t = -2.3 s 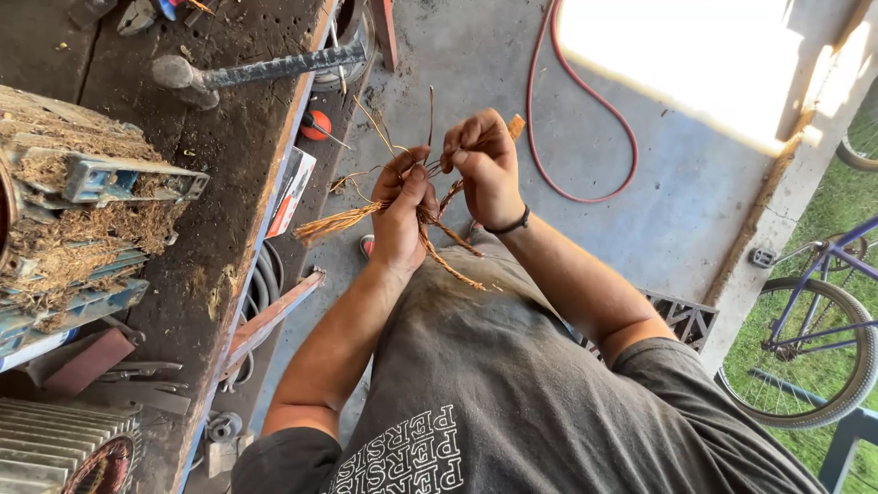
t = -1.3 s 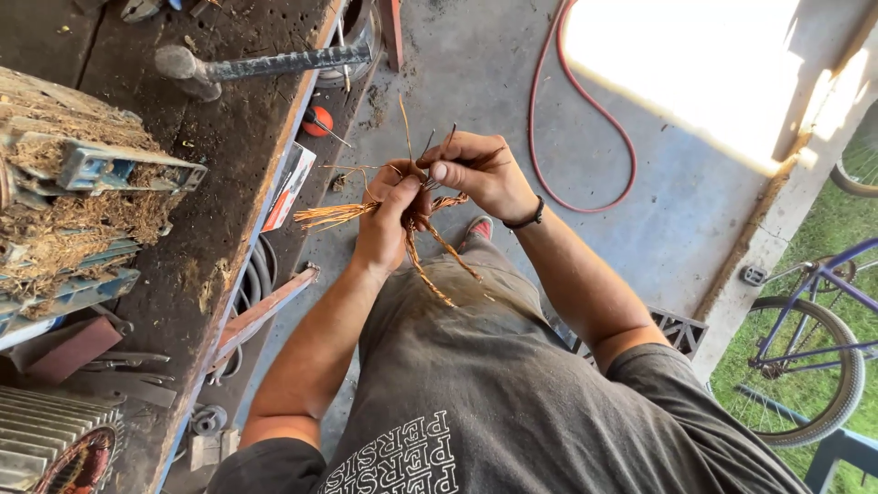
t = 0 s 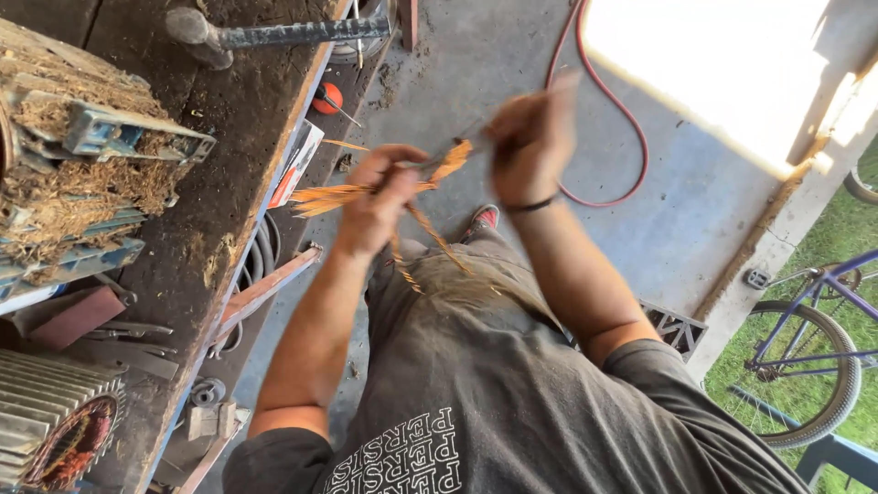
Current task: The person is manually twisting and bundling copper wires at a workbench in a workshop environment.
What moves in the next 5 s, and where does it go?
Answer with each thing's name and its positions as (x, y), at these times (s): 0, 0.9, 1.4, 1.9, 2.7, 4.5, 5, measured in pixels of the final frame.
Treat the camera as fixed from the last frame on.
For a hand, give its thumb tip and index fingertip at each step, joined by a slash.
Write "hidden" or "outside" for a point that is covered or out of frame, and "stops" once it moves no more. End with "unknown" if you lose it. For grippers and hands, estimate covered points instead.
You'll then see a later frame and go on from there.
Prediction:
bundle of copper wires: (405, 195) (402, 185) (385, 172) (358, 161) (353, 112) hidden hidden
left hand: (413, 173)/(423, 160) (453, 198)/(452, 205) (443, 199)/(453, 204) (427, 191)/(440, 187) (423, 160)/(430, 148) unknown
right hand: (573, 83)/(512, 130) (476, 221)/(468, 264) (492, 204)/(484, 247) (495, 197)/(483, 251) (486, 180)/(487, 172) unknown

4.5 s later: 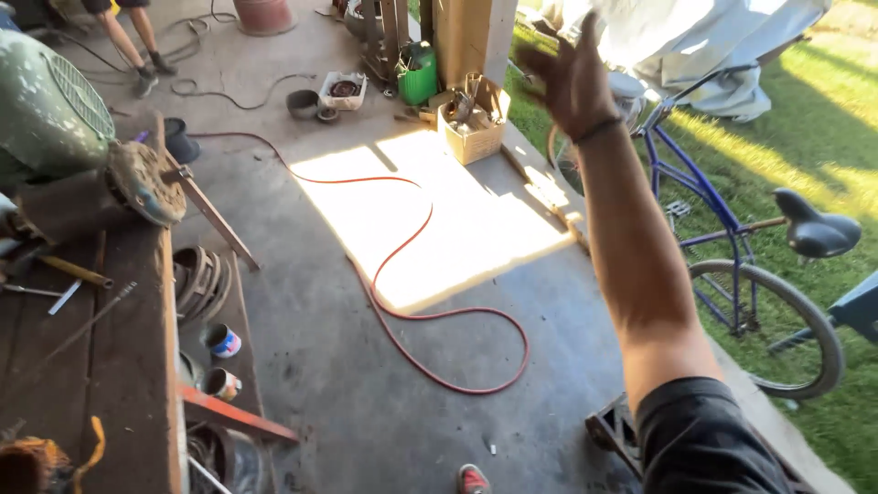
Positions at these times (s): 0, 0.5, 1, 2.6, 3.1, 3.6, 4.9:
right hand: (601, 18)/(547, 38) (387, 308)/(375, 278) outside outside outside (346, 490)/(342, 484) (328, 473)/(333, 474)

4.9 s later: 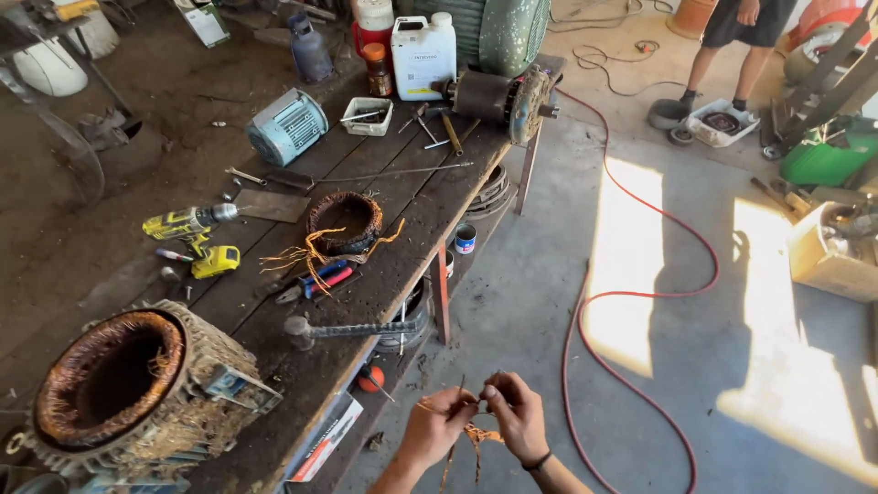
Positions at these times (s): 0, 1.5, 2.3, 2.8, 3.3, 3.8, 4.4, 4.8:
bundle of copper wires: (471, 429) (463, 398) (469, 404) (491, 371) (460, 392) (448, 397) (453, 395) (448, 380)
left hand: (475, 405)/(476, 408) (483, 377)/(484, 381) (491, 384)/(488, 389) (492, 376)/(489, 388) (484, 376)/(484, 380) (480, 384)/(477, 387) (458, 392)/(463, 398) (465, 397)/(458, 400)
right hand: (488, 387)/(488, 392) (507, 371)/(502, 377) (503, 379)/(503, 379) (497, 376)/(497, 374) (483, 374)/(483, 376) (484, 377)/(486, 382) (470, 383)/(480, 385) (459, 387)/(467, 393)

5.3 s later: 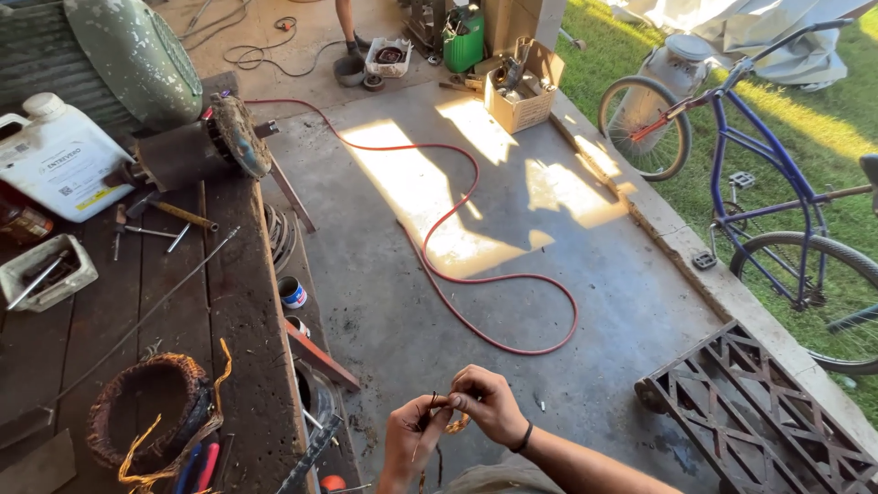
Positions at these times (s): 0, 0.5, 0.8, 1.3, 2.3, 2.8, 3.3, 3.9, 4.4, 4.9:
bundle of copper wires: (442, 420) (436, 423) (429, 416) (434, 419) (448, 391) (451, 399) (454, 408) (426, 414) (437, 402) (432, 407)
right hand: (449, 398)/(459, 399) (454, 394)/(462, 402) (450, 398)/(454, 397) (446, 408)/(456, 407) (452, 375)/(458, 375) unknown

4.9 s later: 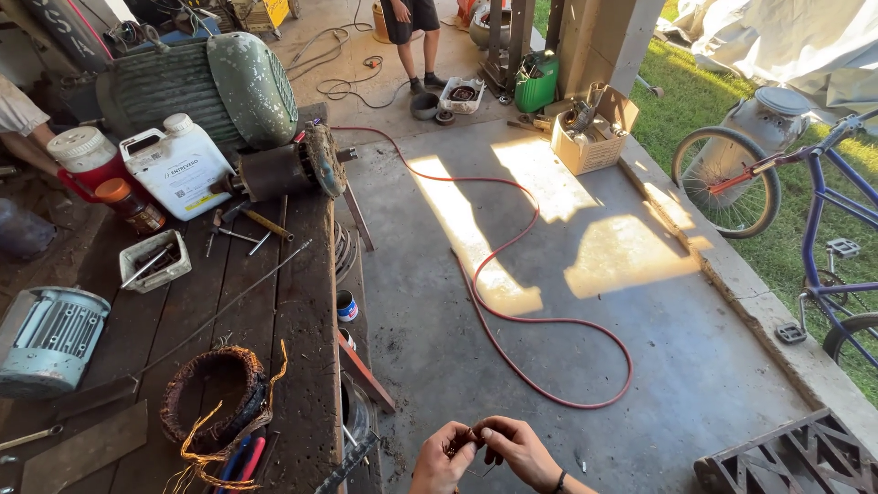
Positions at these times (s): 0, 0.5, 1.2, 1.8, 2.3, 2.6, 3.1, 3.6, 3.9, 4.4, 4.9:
bundle of copper wires: (464, 442) (468, 476) (475, 491) (449, 480) (453, 484) outside (479, 484) outside outside outside outside
left hand: (475, 441)/(477, 443) (473, 450)/(475, 451) (492, 460)/(491, 466) (423, 482)/(427, 478) (434, 478)/(435, 485) (454, 446)/(456, 448) (486, 459)/(483, 463) (472, 464)/(475, 456) (465, 459)/(470, 449) (463, 461)/(462, 457) (470, 449)/(468, 453)
right hand: (482, 428)/(470, 439) (484, 443)/(474, 435) (498, 448)/(492, 458) (598, 100)/(583, 107) (536, 56)/(532, 69) (485, 373)/(454, 345) (482, 470)/(485, 465) (477, 460)/(482, 453) (463, 456)/(477, 449) stops

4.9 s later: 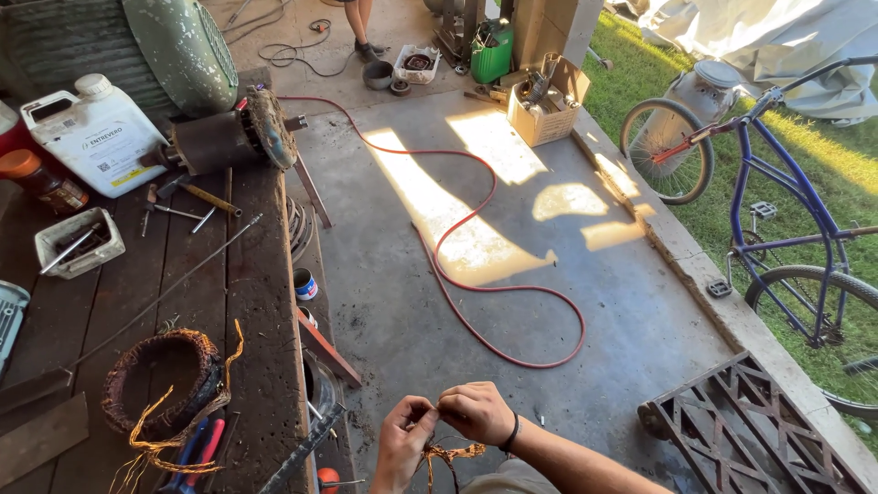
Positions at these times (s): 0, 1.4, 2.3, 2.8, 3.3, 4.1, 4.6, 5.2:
bundle of copper wires: (438, 451) (421, 428) (427, 432) (431, 440) (439, 428) (440, 431) (434, 395) (412, 408)
left hand: (437, 409)/(436, 414) (415, 399)/(416, 400) (431, 397)/(433, 402) (424, 399)/(431, 399) (436, 396)/(442, 399) (438, 396)/(443, 400) (413, 422)/(422, 367) (418, 389)/(420, 388)
right hand: (437, 412)/(441, 407) (446, 412)/(448, 411) (440, 411)/(445, 411) (440, 408)/(446, 406) (448, 407)/(456, 406) (449, 408)/(456, 407) (451, 366)/(451, 374) (435, 372)/(437, 374)

